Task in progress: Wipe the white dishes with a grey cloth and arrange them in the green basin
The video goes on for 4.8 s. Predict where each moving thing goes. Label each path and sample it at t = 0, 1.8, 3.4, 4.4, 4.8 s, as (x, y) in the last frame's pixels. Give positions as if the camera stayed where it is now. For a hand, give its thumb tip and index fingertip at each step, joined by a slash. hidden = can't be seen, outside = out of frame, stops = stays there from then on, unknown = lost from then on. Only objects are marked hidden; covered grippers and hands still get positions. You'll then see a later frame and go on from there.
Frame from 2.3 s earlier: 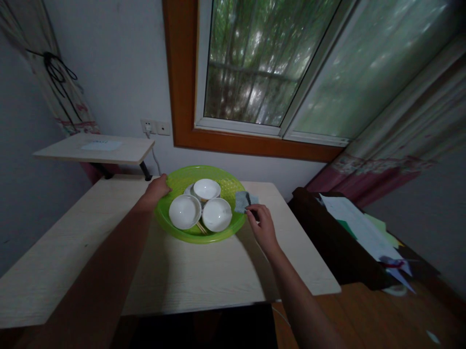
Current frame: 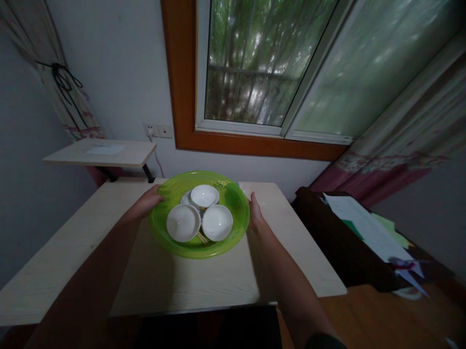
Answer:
right hand: (252, 191)/(233, 194) (259, 209)/(243, 207) (247, 186)/(232, 187) (254, 194)/(239, 191) (255, 194)/(239, 191)

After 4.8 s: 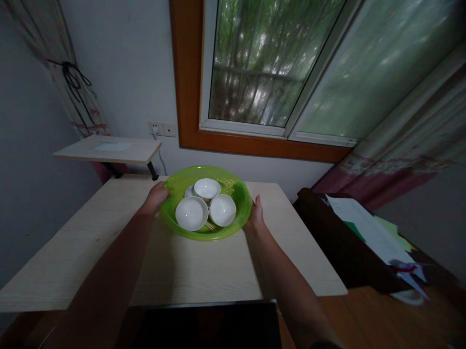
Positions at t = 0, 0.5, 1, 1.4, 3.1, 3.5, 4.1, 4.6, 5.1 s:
right hand: (257, 193)/(241, 190) (256, 215)/(247, 208) (257, 193)/(241, 189) (255, 208)/(249, 206) (248, 196)/(249, 193) (246, 190)/(245, 192) (248, 196)/(242, 200) (245, 185)/(241, 188) (247, 194)/(240, 197)

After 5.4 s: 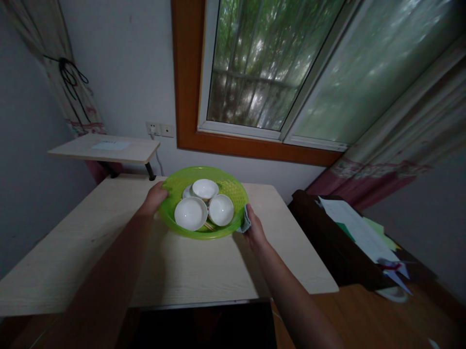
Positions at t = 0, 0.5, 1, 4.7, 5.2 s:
grey cloth: (245, 220) (245, 198) (245, 217) (243, 203) (243, 201)
left hand: (170, 194)/(173, 186) (171, 193)/(174, 186) (170, 195)/(173, 186) (172, 196)/(171, 190) (187, 216)/(176, 210)
right hand: (247, 204)/(238, 204) (246, 195)/(238, 193) (250, 211)/(240, 204) (254, 201)/(239, 195) (253, 201)/(237, 194)

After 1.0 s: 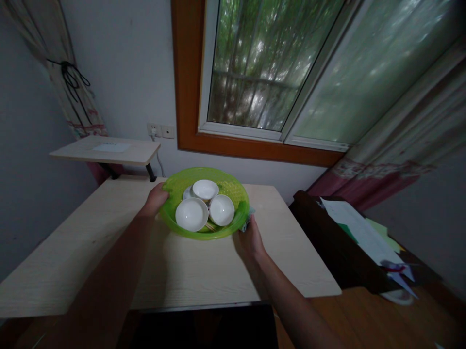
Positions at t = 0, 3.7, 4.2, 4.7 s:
grey cloth: (245, 218) (244, 204) stops
left hand: (170, 196)/(173, 187) (172, 197)/(172, 192) (187, 217)/(176, 211) (174, 201)/(173, 199)
right hand: (250, 212)/(241, 206) (254, 202)/(239, 196) stops

